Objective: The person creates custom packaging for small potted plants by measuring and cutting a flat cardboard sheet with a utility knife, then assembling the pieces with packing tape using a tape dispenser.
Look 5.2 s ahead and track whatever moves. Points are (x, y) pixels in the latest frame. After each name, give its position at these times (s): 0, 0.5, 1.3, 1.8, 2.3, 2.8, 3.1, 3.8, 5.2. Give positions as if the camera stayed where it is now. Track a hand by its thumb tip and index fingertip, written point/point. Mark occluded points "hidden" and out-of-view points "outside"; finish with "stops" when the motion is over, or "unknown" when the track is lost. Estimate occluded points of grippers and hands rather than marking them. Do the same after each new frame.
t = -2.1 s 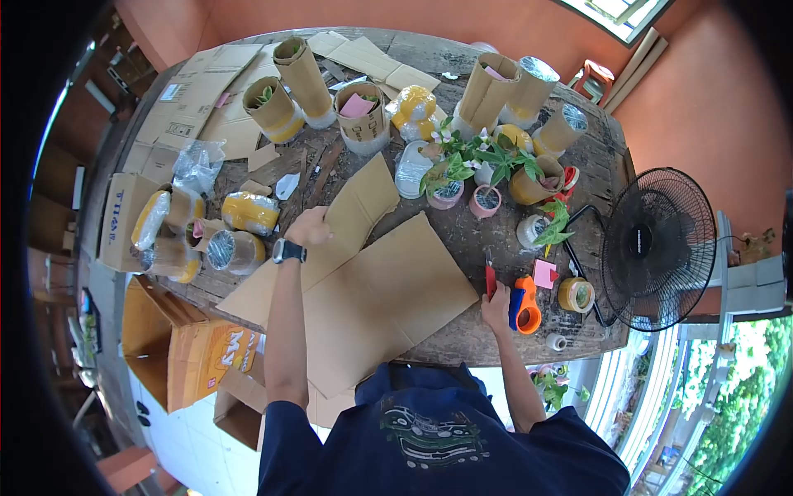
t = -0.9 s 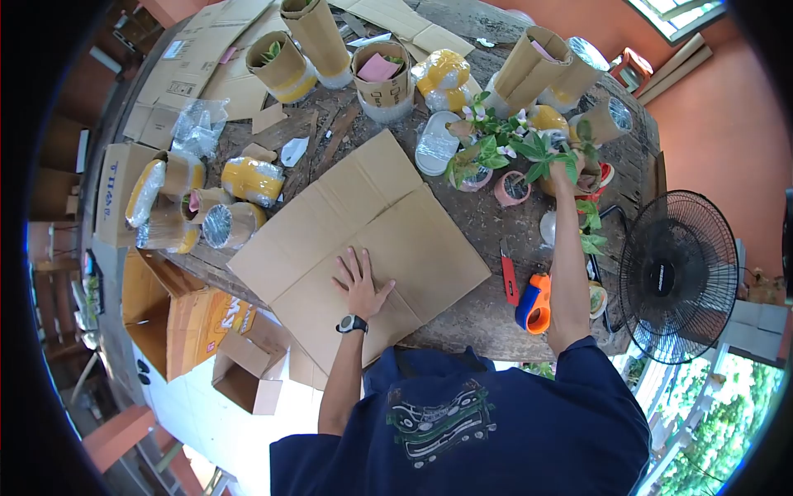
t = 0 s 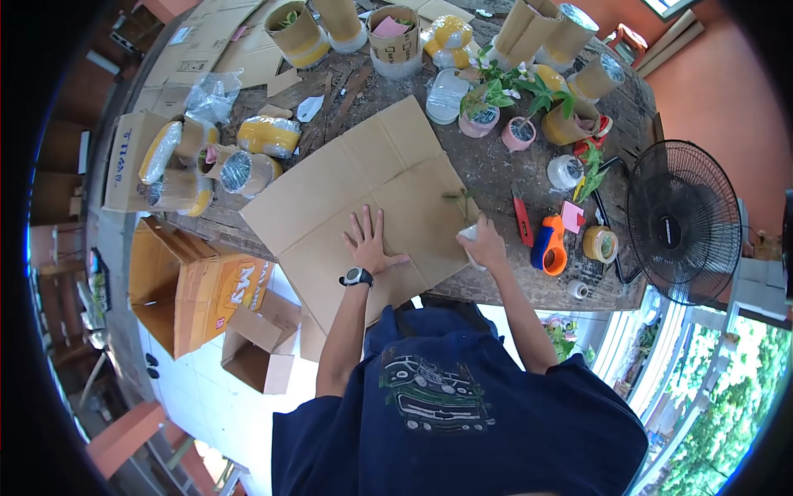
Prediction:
large brown cardboard sheet: (365, 208) (365, 208) (365, 208) (370, 218) (336, 265) (348, 218) (383, 210) (393, 223) (393, 228)
red utility knife: (522, 219) (522, 219) (522, 219) (520, 210) (521, 261) (478, 227) (521, 244) (522, 256) (401, 184)
small plant in white pot: (472, 241) (475, 227) (501, 182) (502, 174) stops
right hand: (458, 239)/(480, 215) (460, 240)/(479, 200) (486, 190)/(514, 173) (511, 225)/(527, 213) (515, 250)/(519, 252) (455, 230)/(484, 227) (492, 243)/(520, 251) (503, 252)/(516, 259) (392, 194)/(398, 178)

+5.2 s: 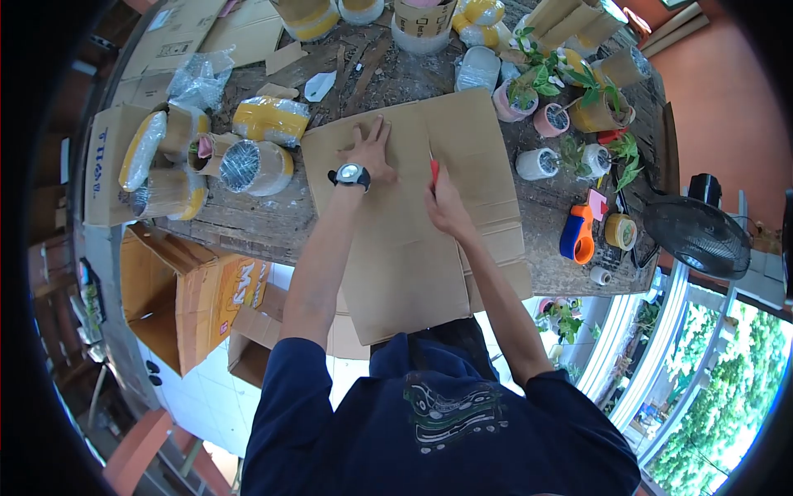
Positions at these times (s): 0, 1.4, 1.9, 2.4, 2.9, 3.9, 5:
large brown cardboard sheet: (415, 217) (415, 217) (415, 217) (415, 217) (415, 217) (415, 217) (371, 200)
red utility knife: (435, 172) (398, 132) hidden hidden hidden hidden (469, 337)
left hand: (392, 180)/(388, 126) (387, 180)/(388, 113) (389, 186)/(387, 113) (385, 172)/(386, 111) (394, 177)/(402, 133) (416, 198)/(408, 144) (433, 86)/(392, 85)
right hand: (428, 185)/(434, 167) (395, 142)/(402, 113) (397, 140)/(401, 111) (406, 185)/(413, 147) (428, 248)/(430, 209) (472, 400)/(482, 385) (459, 332)/(460, 324)

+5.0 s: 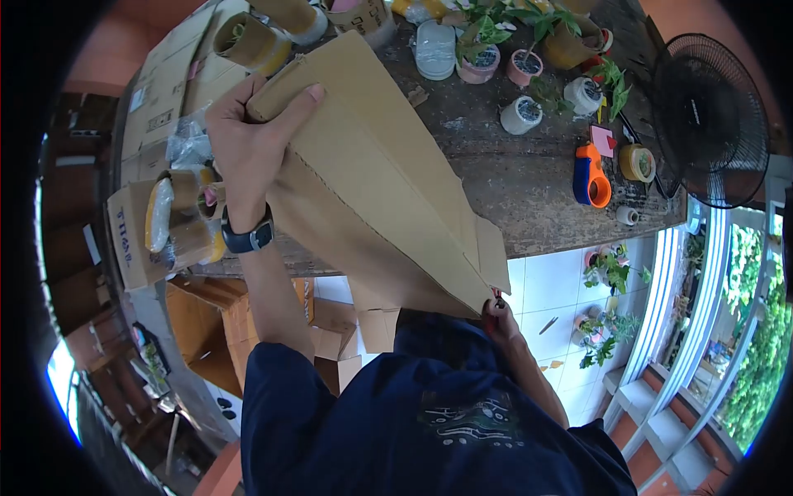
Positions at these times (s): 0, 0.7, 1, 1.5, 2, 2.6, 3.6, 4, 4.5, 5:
large brown cardboard sheet: (365, 198) (314, 248) (312, 263) (319, 264) (329, 273) (321, 276) (349, 250) (352, 242) (364, 238) (390, 244)
red utility knife: (496, 308) (489, 285) (445, 308) (449, 319) (434, 355) (376, 273) (447, 205) (446, 203) (491, 237) (598, 325)
left hand: (321, 92)/(293, 106) (216, 291)/(206, 237) (244, 427)/(193, 199) (252, 393)/(226, 180) (286, 369)/(279, 179) (304, 314)/(278, 95) (358, 218)/(261, 42) (366, 215)/(254, 103) (334, 226)/(215, 142) (382, 225)/(311, 161)
right hand: (484, 305)/(485, 296) (485, 307)/(493, 265) (467, 326)/(439, 301) (475, 332)/(452, 331) (506, 360)/(455, 363) (460, 316)/(385, 267) (439, 230)/(464, 189) (430, 209)/(455, 165) (489, 257)/(486, 205) (622, 357)/(598, 254)

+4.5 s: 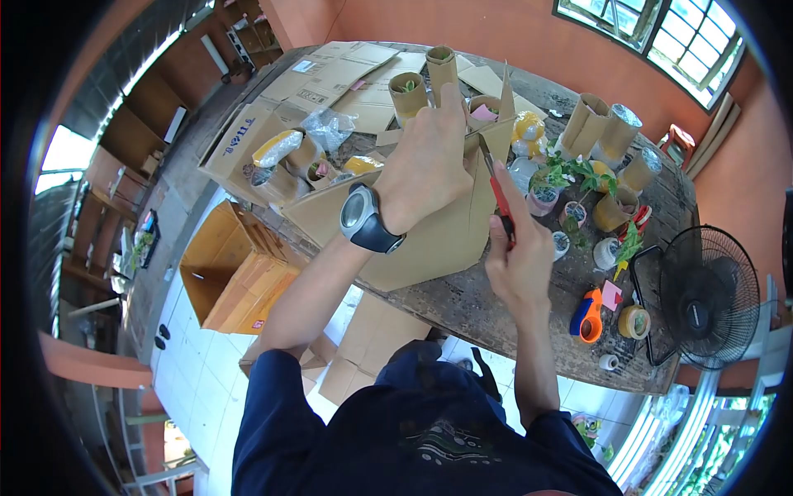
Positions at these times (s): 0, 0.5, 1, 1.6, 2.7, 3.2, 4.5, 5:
large brown cardboard sheet: (428, 229) (440, 247) (437, 236) (443, 224) (446, 237) (437, 234) (443, 252) (438, 238)
red utility knife: (499, 193) (519, 180) (500, 185) (498, 201) (490, 197) (485, 202) (490, 243) (487, 246)
left hand: (457, 161)/(458, 117) (467, 174)/(472, 134) (461, 158)/(458, 116) (474, 126)/(474, 118) (477, 129)/(475, 129) (506, 157)/(473, 139) (527, 177)/(490, 170) (516, 148)/(479, 141)
right hand: (495, 219)/(501, 166) (532, 210)/(518, 160) (495, 215)/(505, 154) (497, 230)/(505, 178) (495, 255)/(502, 191) (487, 250)/(493, 192) (490, 284)/(494, 231) (487, 289)/(495, 235)

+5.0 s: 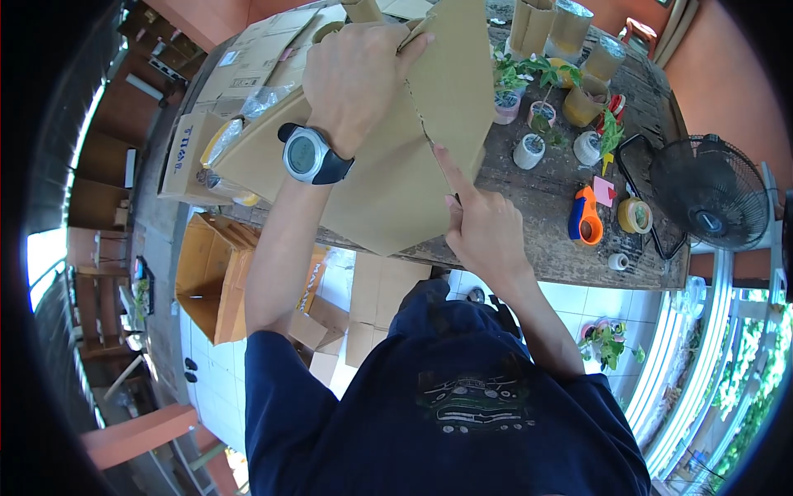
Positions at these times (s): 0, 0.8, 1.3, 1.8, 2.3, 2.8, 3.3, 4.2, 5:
large brown cardboard sheet: (378, 167) (382, 159) (380, 150) (382, 143) (382, 144) (381, 145) (377, 148) (367, 146) (302, 218)
red utility knife: (441, 161) (447, 158) (465, 165) (472, 171) (470, 170) (458, 151) (457, 191) (459, 199) (457, 217)
left hand: (435, 42)/(392, 50) (455, 48)/(420, 57) (464, 38)/(430, 42) (473, 36)/(433, 30) (468, 32)/(424, 28) (468, 16)/(437, 11) (463, 23)/(422, 23) (451, 23)/(414, 22) (206, 85)/(201, 111)
right hand: (457, 209)/(447, 146) (466, 212)/(450, 142) (473, 194)/(461, 139) (476, 199)/(473, 149) (477, 198)/(471, 147) (469, 187)/(460, 134) (460, 215)/(454, 174) (464, 224)/(456, 188) (456, 263)/(472, 241)

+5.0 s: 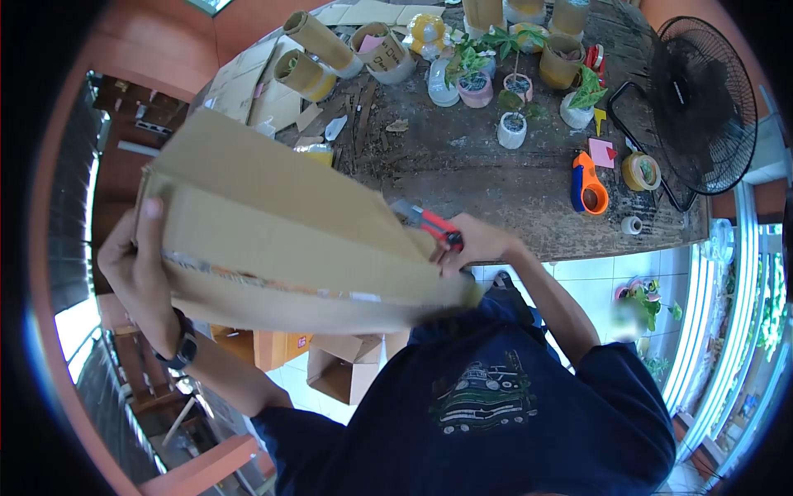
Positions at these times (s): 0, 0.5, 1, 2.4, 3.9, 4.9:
large brown cardboard sheet: (297, 254) (313, 325) (324, 285) (469, 222) stops
red utility knife: (434, 226) (510, 269) (663, 331) (387, 183) (483, 193) (492, 176)
narrow cardboard offcut strip: hidden (414, 152) (585, 235) (358, 133) (329, 107) (329, 107)
left hand: (152, 200)/(161, 214) (172, 226)/(174, 250) (153, 243)/(174, 266) (319, 163)/(322, 153) (463, 237)/(470, 179) (463, 242)/(471, 182)
right hand: (442, 272)/(455, 246) (473, 299)/(499, 285) (622, 345)/(649, 335) (385, 193)/(385, 185) (471, 208)/(484, 181) (490, 189)/(496, 170)

